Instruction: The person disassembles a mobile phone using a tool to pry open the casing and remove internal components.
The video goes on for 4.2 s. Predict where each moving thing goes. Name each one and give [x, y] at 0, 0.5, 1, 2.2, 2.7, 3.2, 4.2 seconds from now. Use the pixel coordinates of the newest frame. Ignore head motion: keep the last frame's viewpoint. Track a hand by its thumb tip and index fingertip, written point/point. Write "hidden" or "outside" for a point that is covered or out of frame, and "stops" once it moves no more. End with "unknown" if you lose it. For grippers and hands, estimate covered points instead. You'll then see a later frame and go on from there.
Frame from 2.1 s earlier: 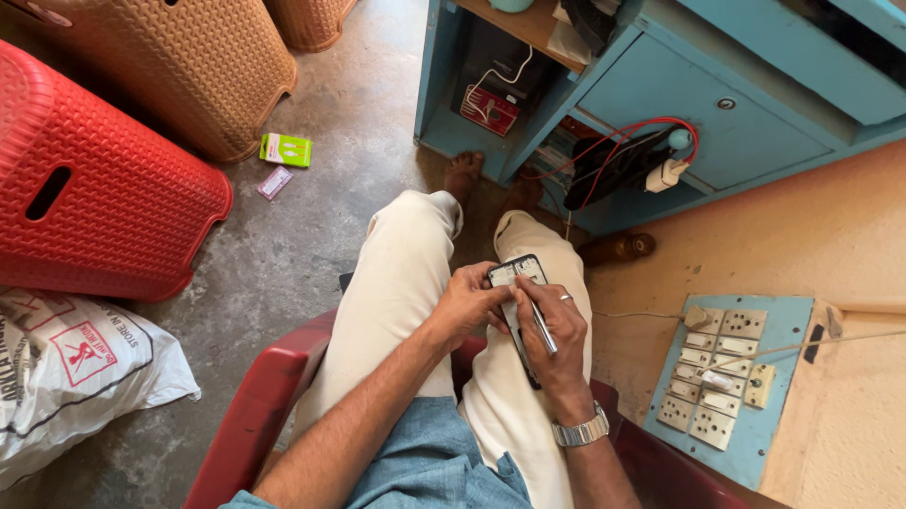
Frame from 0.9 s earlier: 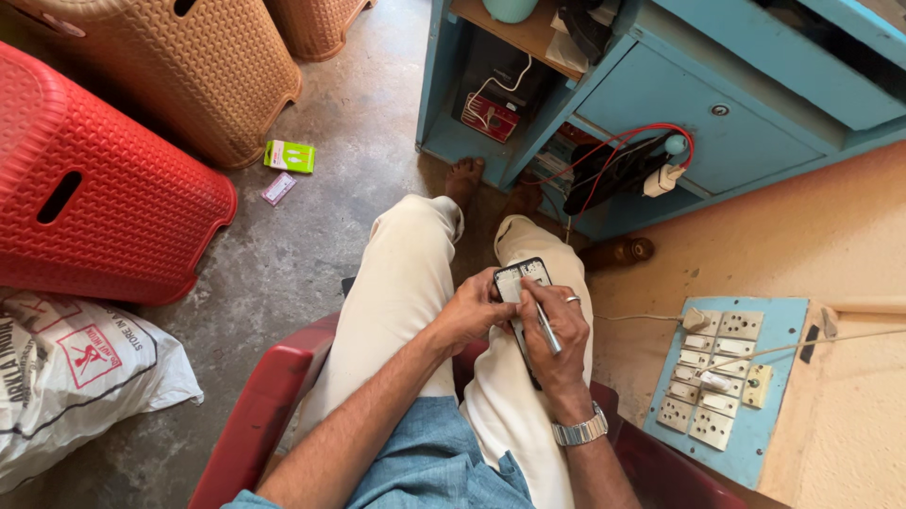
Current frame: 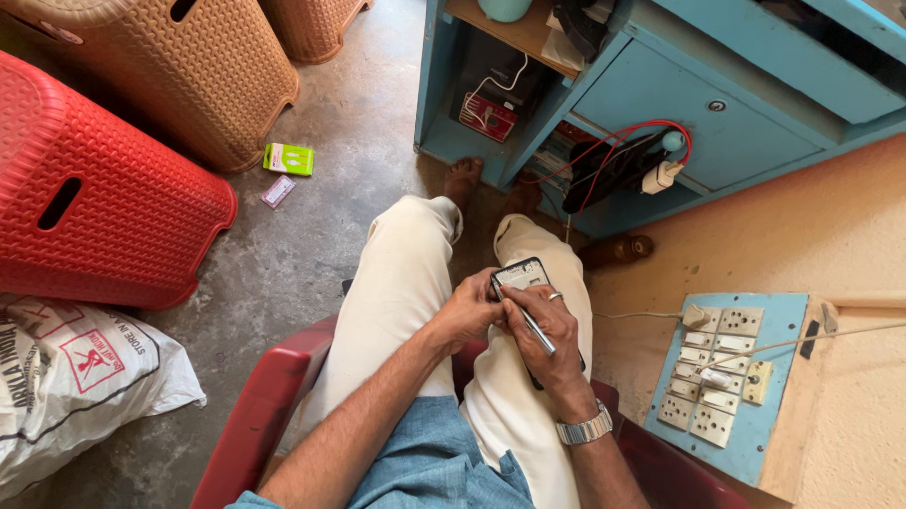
silver metal pry tool: [531, 322] [534, 321] [551, 313] [530, 322] [553, 312] [545, 316] [544, 316]
right hand: [506, 305]/[506, 286] [513, 303]/[512, 285] [534, 290]/[535, 274] [515, 301]/[515, 285] [532, 292]/[532, 277] [524, 298]/[526, 280] [523, 298]/[524, 280]

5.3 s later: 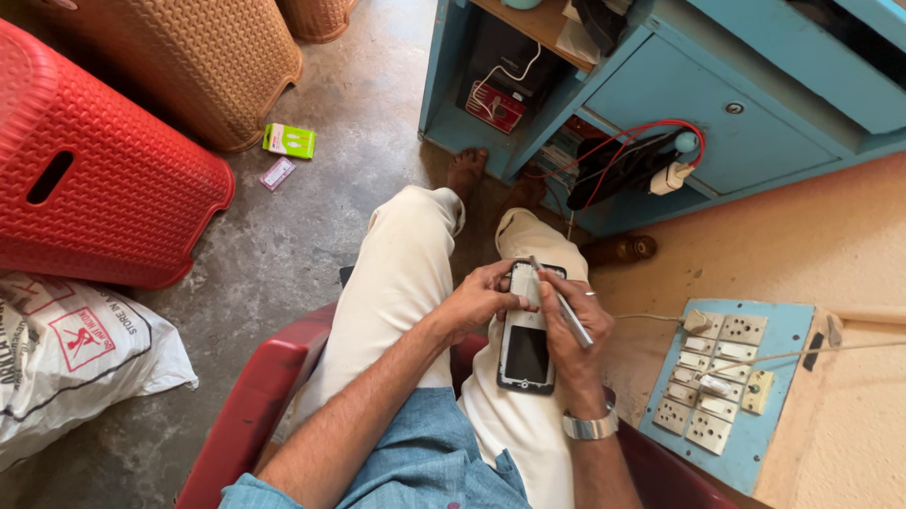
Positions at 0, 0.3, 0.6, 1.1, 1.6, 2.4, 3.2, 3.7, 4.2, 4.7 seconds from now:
silver metal pry tool: [562, 304] [562, 309] [555, 313] [558, 314] [561, 312] [550, 315] stops
right hand: [544, 286]/[546, 269] [541, 292]/[544, 277] [537, 295]/[541, 279] stops

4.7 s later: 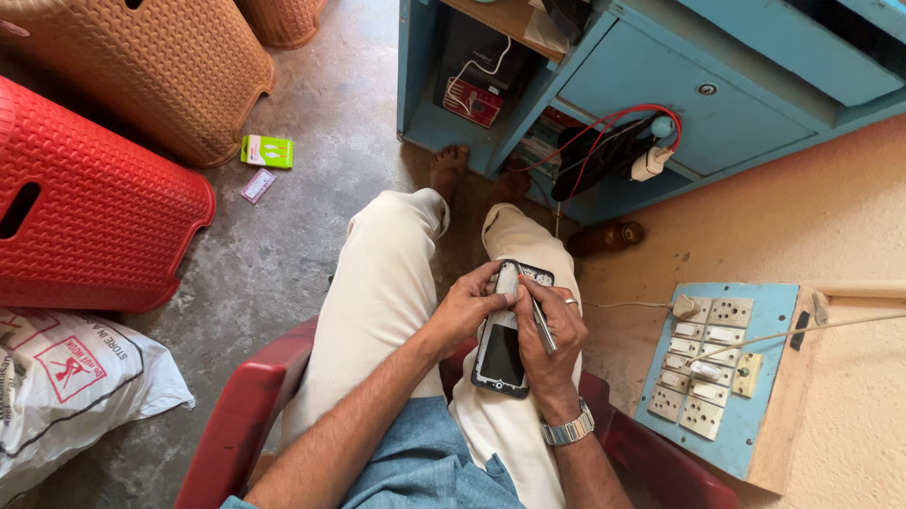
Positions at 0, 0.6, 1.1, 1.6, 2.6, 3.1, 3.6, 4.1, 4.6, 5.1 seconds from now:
opened mobile phone chassis: [511, 328] [508, 330] [530, 300] [545, 300] [546, 301] [536, 317] [540, 311] [536, 314] [529, 314] [525, 314]
silver metal pry tool: [538, 314] [551, 308] [579, 306] [545, 318] [542, 327] [566, 347] [562, 336] [573, 342] [597, 342] [592, 327]
left hand: [511, 296]/[516, 268] [508, 300]/[516, 266] [516, 300]/[501, 272] [503, 297]/[515, 293] [501, 294]/[514, 294] [497, 309]/[511, 297] [503, 294]/[507, 288] [501, 299]/[506, 293] [498, 299]/[502, 291] [505, 293]/[504, 275]
right hand: [519, 293]/[522, 277] [525, 294]/[524, 277] [562, 287]/[563, 270] [525, 297]/[527, 282] [525, 302]/[527, 288] [546, 319]/[547, 302] [544, 314]/[549, 298] [559, 316]/[566, 302] [588, 318]/[597, 303] [583, 296]/[588, 286]

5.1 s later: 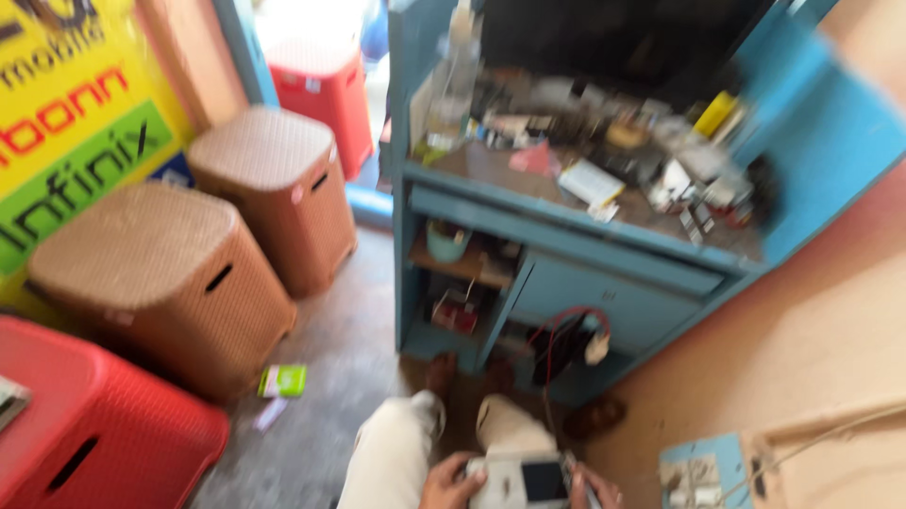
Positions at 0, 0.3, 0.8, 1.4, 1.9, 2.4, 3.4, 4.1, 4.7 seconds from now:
silver metal pry tool: [586, 491] [585, 489] [584, 486] [589, 488] [595, 496] [591, 501] [579, 491] [541, 501] outside
left hand: [498, 461]/[496, 445] [479, 386]/[477, 363] [499, 486]/[503, 472] [496, 486]/[501, 472] [498, 478]/[498, 461] [495, 479]/[499, 469] stops
right hand: [571, 459]/[574, 448] [590, 460]/[593, 452] [581, 459]/[584, 456] [583, 470]/[587, 458] [580, 465]/[584, 452] [572, 473]/[576, 461] [562, 466]/[565, 454] [534, 472]/[537, 461] [496, 492]/[500, 475]

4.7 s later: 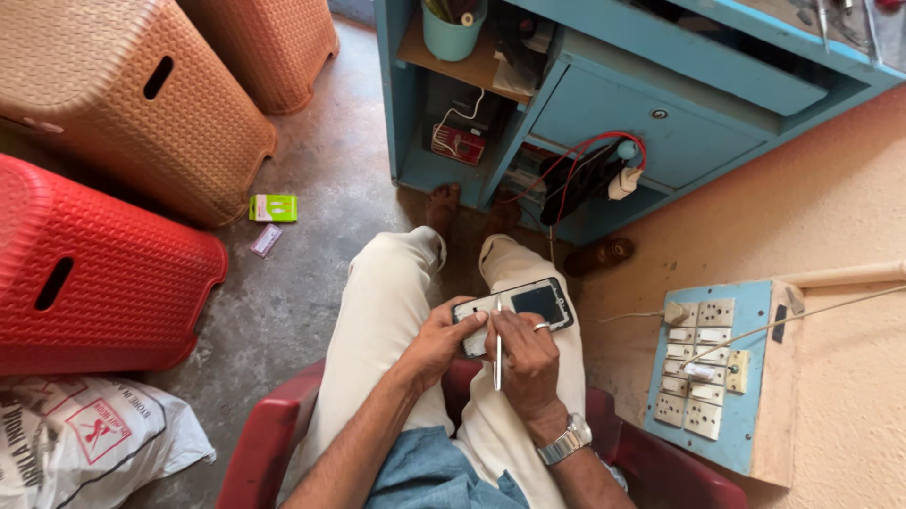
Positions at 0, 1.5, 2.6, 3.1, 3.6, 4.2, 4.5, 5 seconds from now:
silver metal pry tool: [498, 349] [497, 362] [517, 349] [498, 356] [519, 349] [517, 344] [511, 346] [538, 333]
left hand: [483, 314]/[488, 308] [481, 338]/[495, 299] stops
right hand: [491, 328]/[495, 312] [480, 336]/[480, 323] [502, 325]/[502, 314] [476, 333]/[475, 320] [494, 325]/[493, 313] [491, 324]/[491, 312] [491, 325]/[491, 311] [522, 314]/[523, 301]

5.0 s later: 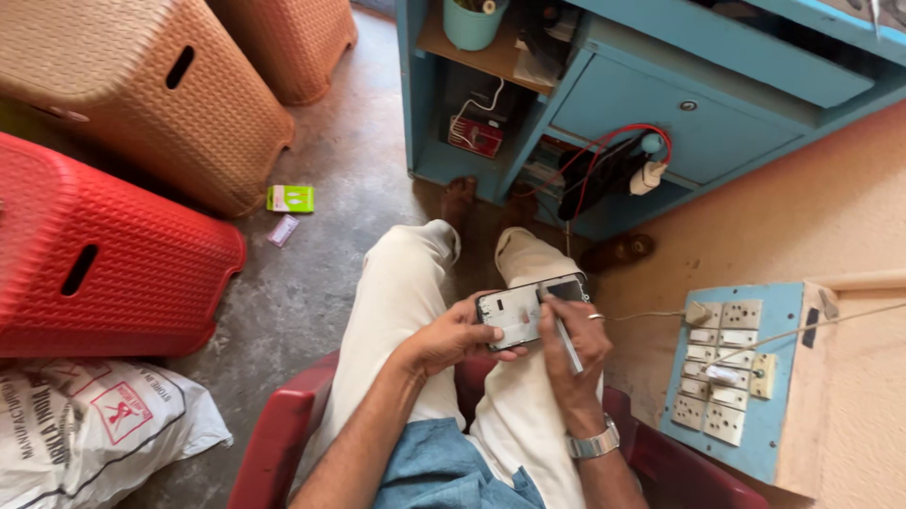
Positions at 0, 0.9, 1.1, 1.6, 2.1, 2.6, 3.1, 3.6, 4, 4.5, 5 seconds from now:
opened mobile phone chassis: [534, 311] [545, 308] [544, 309] [543, 310] [544, 311] [545, 311] [544, 314] [545, 314] [547, 325] [554, 329] [554, 327]
silver metal pry tool: [561, 332] [526, 349] [529, 350] [521, 348] [532, 343] [526, 346] [528, 344] [533, 343] [560, 333] stops
left hand: [500, 331]/[510, 300] [504, 329]/[514, 303] [503, 329]/[513, 302] [501, 325]/[514, 304] [502, 329]/[514, 299] [502, 326]/[515, 298] [503, 328]/[516, 305] [502, 329]/[515, 301] [505, 338]/[522, 307] [503, 307]/[497, 302] [506, 314]/[492, 311]
right hand: [545, 312]/[546, 299] [508, 325]/[510, 312] [502, 326]/[501, 311] [499, 327]/[501, 311] [507, 323]/[506, 310] [500, 324]/[499, 311] [504, 321]/[503, 306] [504, 324]/[504, 306] [532, 314]/[528, 301] [538, 307]/[539, 294] [536, 308]/[538, 292]

